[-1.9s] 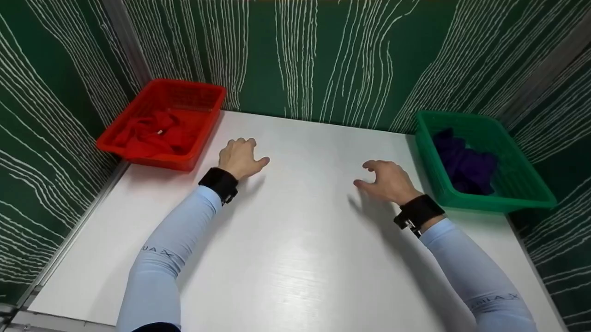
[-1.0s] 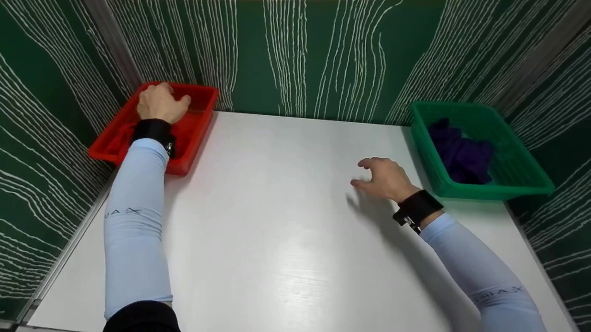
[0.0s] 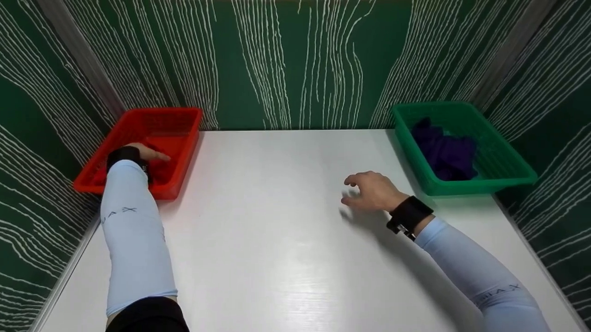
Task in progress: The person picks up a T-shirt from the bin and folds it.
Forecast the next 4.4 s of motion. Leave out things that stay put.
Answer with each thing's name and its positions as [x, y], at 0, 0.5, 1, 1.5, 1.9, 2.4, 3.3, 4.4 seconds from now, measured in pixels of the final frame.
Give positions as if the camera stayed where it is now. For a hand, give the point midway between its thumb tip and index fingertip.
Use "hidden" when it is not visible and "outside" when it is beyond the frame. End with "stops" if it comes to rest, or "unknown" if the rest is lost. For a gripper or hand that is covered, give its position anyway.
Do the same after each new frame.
red T-shirt: [155, 164] [155, 164] [148, 160] [142, 156] [144, 142] [175, 109] [253, 140] [290, 177]
left hand: [168, 154] [173, 168] unknown
right hand: [356, 190] [354, 197] [351, 197] [352, 196] [348, 193] [346, 190] [338, 175] [324, 160]

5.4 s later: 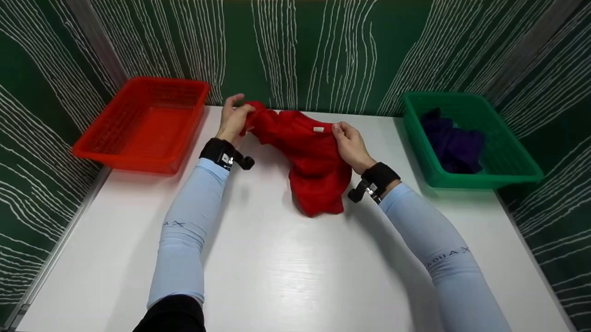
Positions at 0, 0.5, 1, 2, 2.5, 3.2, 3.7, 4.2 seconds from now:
red T-shirt: [309, 154] [313, 160] [311, 159] [301, 138] [309, 145] stops
left hand: [261, 100] [266, 122] [290, 162] [315, 153] [318, 151] [329, 152] [319, 167] [291, 139]
right hand: [345, 128] [349, 134] [351, 140] [341, 149] [343, 143] [347, 142] [341, 141] [349, 129]

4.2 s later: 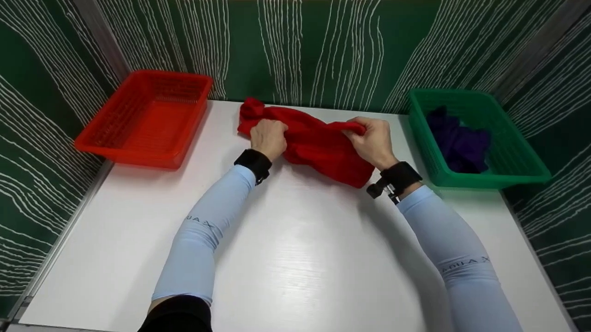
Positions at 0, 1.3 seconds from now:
left hand: [295, 135] [259, 140]
right hand: [355, 126] [400, 122]

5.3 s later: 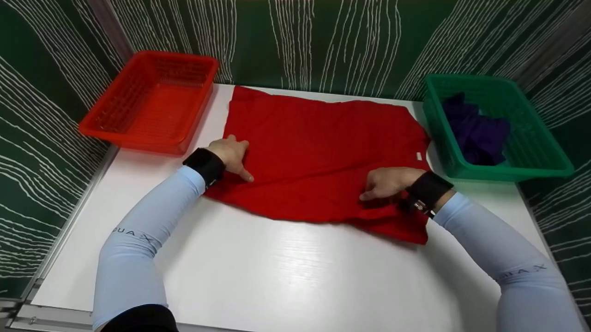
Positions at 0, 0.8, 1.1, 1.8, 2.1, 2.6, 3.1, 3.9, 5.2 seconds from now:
red T-shirt: [319, 160] [318, 142] [318, 145] [322, 149] [322, 156] [319, 151] [317, 155] [320, 143] [318, 147]
left hand: [261, 163] [268, 140] [268, 180] [236, 186] [228, 190] [234, 165] [227, 183] [237, 126] [225, 146]
right hand: [382, 201] [376, 177] [394, 196] [409, 196] [404, 212] [398, 177] [399, 187] [413, 109] [430, 199]

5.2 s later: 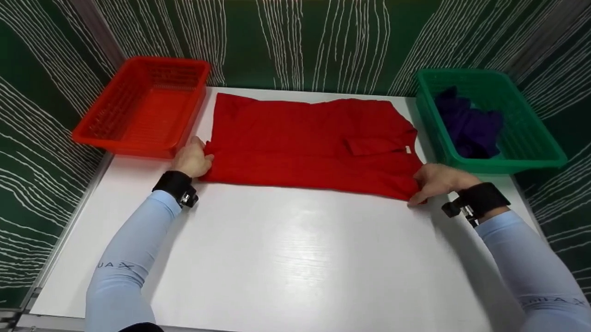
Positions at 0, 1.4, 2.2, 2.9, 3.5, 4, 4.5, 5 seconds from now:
red T-shirt: [312, 146] [312, 146] [312, 146] [313, 147] [311, 146] [312, 147] [312, 149] [313, 163]
left hand: [219, 148] [262, 163] [262, 164] [275, 166] [319, 164] [260, 156] [252, 162] [248, 178]
right hand: [425, 194] [401, 158] [414, 165] [413, 173] [350, 162] [389, 169] [400, 177] [403, 191]

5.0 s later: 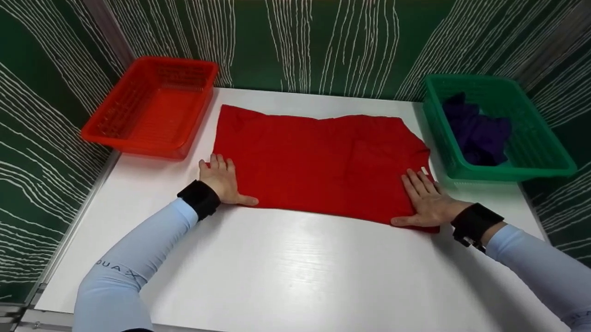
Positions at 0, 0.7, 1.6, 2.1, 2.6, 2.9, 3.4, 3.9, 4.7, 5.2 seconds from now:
red T-shirt: [319, 166] [318, 177] [321, 177] [319, 176] [321, 177] [322, 178] [318, 182] [318, 187] stops
left hand: [254, 179] [247, 193] [246, 123] [246, 118] [243, 122] [250, 128] [258, 139] [278, 155] [262, 155] [263, 162]
right hand: [409, 197] [413, 207] [412, 131] [406, 126] [398, 134] [383, 145] [385, 154] [373, 162] [362, 157] [359, 160]

